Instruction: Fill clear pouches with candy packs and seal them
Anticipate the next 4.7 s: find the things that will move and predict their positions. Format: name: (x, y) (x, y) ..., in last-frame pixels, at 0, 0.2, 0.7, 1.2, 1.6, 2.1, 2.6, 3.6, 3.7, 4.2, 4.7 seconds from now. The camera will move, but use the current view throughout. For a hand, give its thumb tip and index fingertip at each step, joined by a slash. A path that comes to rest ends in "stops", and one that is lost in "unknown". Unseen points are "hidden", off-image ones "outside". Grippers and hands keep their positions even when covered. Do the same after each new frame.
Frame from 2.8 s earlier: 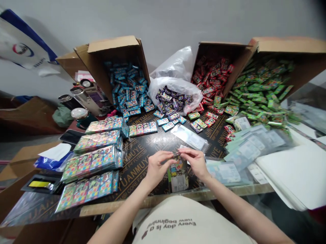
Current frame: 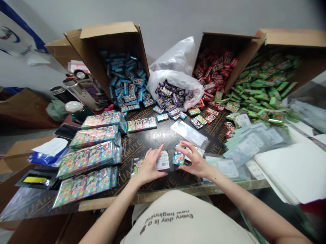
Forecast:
clear pouch with printed card: (150, 163) (152, 161) (154, 161) (147, 167) (141, 166) (146, 167) (153, 161) (150, 159) (150, 159) (149, 159) (148, 161)
blue candy pack: (179, 157) (177, 161) (170, 155) hidden hidden hidden hidden hidden hidden hidden hidden
purple candy pack: (174, 113) (174, 113) (174, 113) (172, 111) (171, 143) (176, 150) (174, 158) hidden hidden hidden hidden
red candy pack: (209, 118) (209, 118) (209, 118) (209, 118) (209, 118) (209, 118) (209, 118) (208, 117) (210, 116) (186, 128) (175, 149)
left hand: (166, 173)/(163, 146) (166, 173)/(163, 145) (166, 168)/(164, 144) (164, 176)/(167, 158) (168, 142)/(171, 144) (163, 176)/(163, 148) (163, 170)/(161, 144) (159, 163)/(162, 145) (160, 163)/(162, 144) (166, 142)/(171, 143) (168, 154)/(164, 144)
right hand: (182, 166)/(178, 149) (180, 173)/(174, 152) (172, 148)/(171, 134) (172, 118)/(175, 106) (171, 155)/(176, 129) (178, 160)/(175, 141) (176, 169)/(171, 147) (199, 122)/(203, 116) (204, 120)/(208, 112) (185, 138)/(192, 118) (176, 159)/(172, 138)

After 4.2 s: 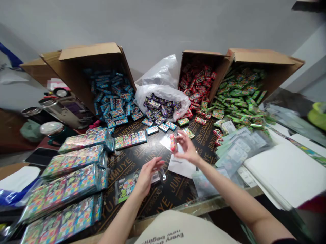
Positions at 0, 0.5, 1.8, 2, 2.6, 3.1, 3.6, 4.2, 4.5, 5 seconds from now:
clear pouch with printed card: (137, 183) (134, 186) (149, 178) (148, 176) (140, 181) (140, 181) (137, 181) (142, 178) (159, 183) (159, 193)
red candy pack: (174, 143) (163, 169) (166, 170) (163, 169) hidden hidden hidden hidden hidden hidden
green candy pack: (189, 133) (189, 133) (189, 133) (189, 133) (188, 133) (175, 157) (165, 167) (155, 167) (154, 163) hidden
left hand: (154, 161)/(161, 160) (157, 174)/(153, 161) (155, 189)/(149, 161) (155, 187)/(147, 160) (151, 184)/(151, 163) (165, 171)/(161, 158) (157, 181)/(152, 163) (151, 185)/(142, 159) (148, 170)/(154, 165) (151, 168)/(152, 167)
right hand: (174, 154)/(179, 132) (166, 179)/(160, 155) (171, 182)/(159, 159) (166, 183)/(157, 157) (189, 142)/(186, 132) (178, 147)/(179, 154) (168, 176)/(163, 157) (162, 175)/(162, 150) (161, 157)/(160, 155) (167, 164)/(166, 162)

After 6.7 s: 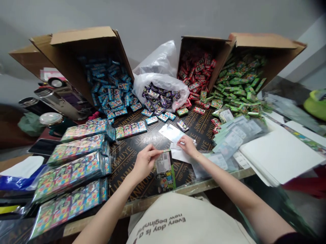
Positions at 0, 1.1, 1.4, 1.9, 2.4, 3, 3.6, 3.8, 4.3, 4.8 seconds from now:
clear pouch with printed card: (165, 171) (163, 172) (163, 172) (164, 171) (148, 169) (157, 171) (158, 178) stops
left hand: (158, 154)/(164, 153) (158, 155)/(157, 156) (158, 156)/(158, 157) (160, 155)/(163, 150) (156, 184)/(162, 168) (154, 157)/(151, 150) (154, 163)/(154, 162) (153, 164)/(154, 165) (152, 164)/(156, 163) (157, 162)/(152, 166)
right hand: (177, 144)/(178, 146) (165, 147)/(168, 148) (157, 151)/(162, 150) (163, 143)/(162, 138) (174, 143)/(173, 145) (172, 141)/(171, 134) (164, 155)/(162, 147) (167, 160)/(165, 149) (156, 157)/(160, 157) (154, 160)/(157, 157)

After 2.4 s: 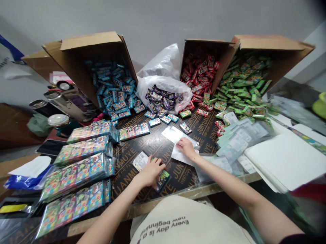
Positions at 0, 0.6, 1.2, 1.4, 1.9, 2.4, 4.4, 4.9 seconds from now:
clear pouch with printed card: (151, 171) (161, 174) (162, 180) (162, 181) (162, 181) (162, 181) (75, 205) (75, 205)
left hand: (159, 187)/(165, 171) (157, 159)/(154, 152) (157, 165)/(157, 164) (156, 167)/(157, 168) (155, 166)/(160, 166) (161, 164)/(155, 168) (133, 179)/(100, 179) (156, 165)/(154, 151)
right hand: (177, 145)/(176, 147) (175, 143)/(175, 136) (168, 158)/(166, 149) (170, 162)/(168, 151) (159, 160)/(164, 159) (157, 163)/(161, 159) (187, 144)/(193, 136) (193, 132)/(192, 133)

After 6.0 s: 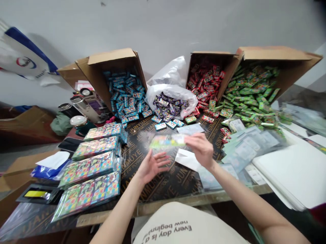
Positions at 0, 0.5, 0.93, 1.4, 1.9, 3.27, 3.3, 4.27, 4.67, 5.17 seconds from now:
clear pouch with printed card: (166, 142) (159, 178) (154, 160) (161, 170) (160, 173) (161, 162) (163, 164) (154, 194) (157, 183) (174, 176)
left hand: (156, 152)/(167, 154) (162, 152)/(180, 163) (153, 153)/(165, 147) (168, 169)/(172, 155) (164, 165)/(169, 159) (163, 167)/(164, 163) (164, 168)/(164, 164) (161, 158)/(164, 157) (164, 161)/(164, 159) (168, 167)/(171, 166)
right hand: (190, 145)/(185, 141) (173, 166)/(169, 150) (166, 160)/(168, 162) (170, 163)/(172, 157) (169, 158)/(166, 145) (168, 170)/(166, 164) (169, 168)/(167, 162) unknown

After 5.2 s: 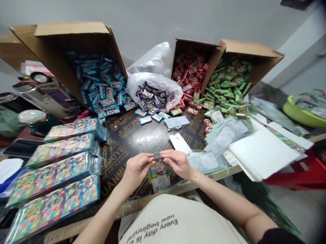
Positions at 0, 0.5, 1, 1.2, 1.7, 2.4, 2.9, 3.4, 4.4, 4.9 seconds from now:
clear pouch with printed card: (159, 174) (151, 167) (140, 163) (139, 164) (139, 164) (140, 163) (134, 162) (135, 165) (132, 165) (138, 161)
blue candy pack: (145, 120) (145, 120) (142, 123) (142, 137) (154, 148) (164, 159) hidden hidden hidden hidden
purple candy pack: (153, 111) (153, 111) (153, 111) (153, 111) (153, 111) (153, 111) (153, 111) (149, 116) (160, 144) (159, 155)
left hand: (154, 163)/(157, 162) (145, 151)/(146, 149) (129, 159)/(125, 151) (134, 146)/(126, 140) (149, 148)/(147, 151) (152, 172)/(149, 146) (149, 168)/(141, 144) (150, 173)/(144, 150) (153, 163)/(148, 147) (148, 170)/(144, 145)
right hand: (165, 160)/(160, 158) (153, 145)/(149, 144) (140, 126)/(137, 121) (137, 132)/(136, 135) (153, 157)/(154, 137) (167, 168)/(161, 148) (155, 135)/(156, 124) (148, 120)/(150, 114) (162, 153)/(159, 137) (161, 165)/(156, 145)

